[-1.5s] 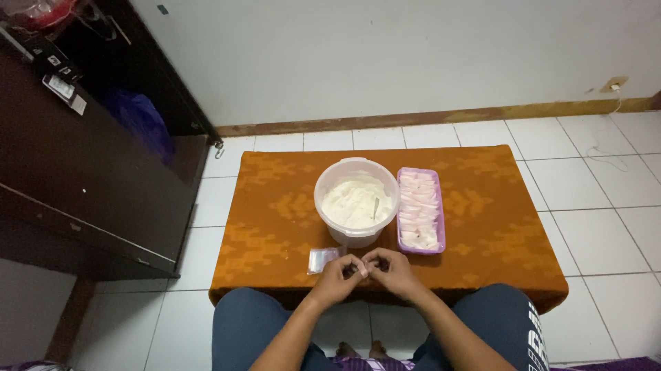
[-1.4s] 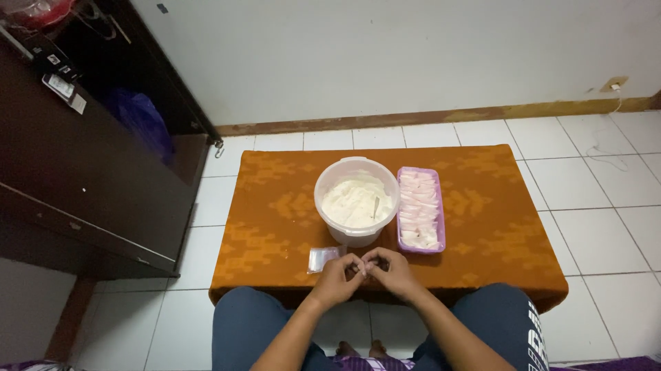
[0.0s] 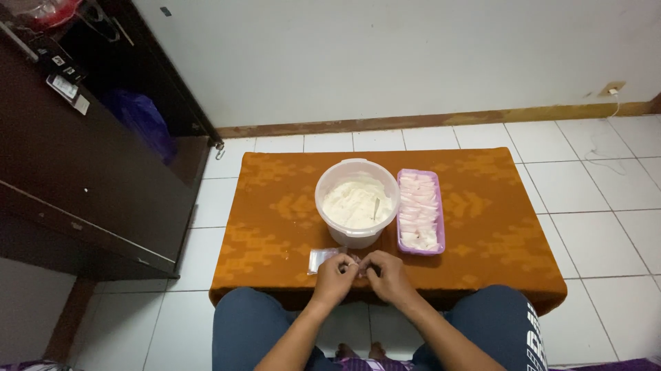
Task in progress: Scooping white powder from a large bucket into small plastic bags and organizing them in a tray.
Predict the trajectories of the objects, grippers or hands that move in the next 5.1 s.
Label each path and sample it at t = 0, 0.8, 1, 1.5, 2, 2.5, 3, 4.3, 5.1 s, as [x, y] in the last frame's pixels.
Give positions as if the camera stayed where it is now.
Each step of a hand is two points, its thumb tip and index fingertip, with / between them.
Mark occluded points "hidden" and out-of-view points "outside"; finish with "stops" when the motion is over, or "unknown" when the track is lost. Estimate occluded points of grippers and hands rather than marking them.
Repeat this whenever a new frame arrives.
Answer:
small clear plastic bag: [360, 266] [363, 266] [361, 266] [360, 264] [356, 261] [360, 260] [358, 262] [350, 179] [350, 180]
metal spoon: [376, 209] [376, 209] [376, 209] [376, 209] [376, 209] [376, 209] [376, 209] [372, 208] [397, 200]
left hand: [354, 268]/[356, 271] [358, 267]/[359, 271] [359, 265]/[361, 255] [355, 257]/[361, 255] [348, 253]/[356, 258] [364, 273]/[362, 249] [364, 272]/[363, 253] [365, 184]/[353, 175] [368, 188]/[354, 177]
right hand: [371, 273]/[364, 269] [371, 272]/[364, 264] [370, 274]/[362, 265] [363, 278]/[359, 263] [362, 276]/[361, 273] [369, 268]/[362, 256] [368, 265]/[363, 259] [377, 203]/[376, 202] [418, 191]/[409, 192]

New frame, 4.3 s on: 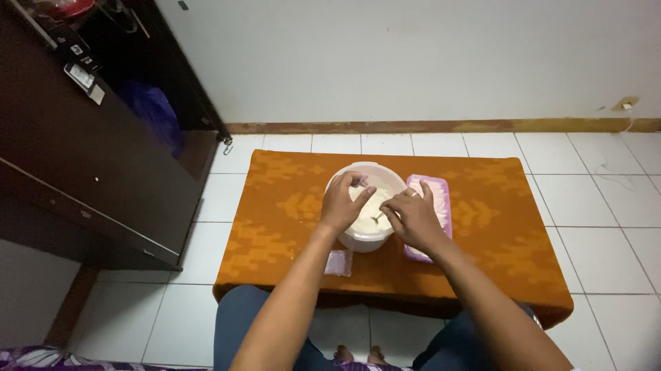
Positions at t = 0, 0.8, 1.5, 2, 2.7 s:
small clear plastic bag: [360, 185] [360, 186] [366, 196] [367, 200] [363, 190]
metal spoon: [380, 215] [406, 208] [423, 180] [405, 185] [409, 179]
left hand: [375, 191]/[363, 181] [378, 195]/[365, 183] [380, 207]/[372, 191] [381, 207]/[373, 192] [372, 191]/[363, 181]
right hand: [386, 210]/[384, 210] [428, 200]/[418, 201] [455, 168]/[443, 170] [429, 173]/[419, 175] [424, 177]/[416, 179]

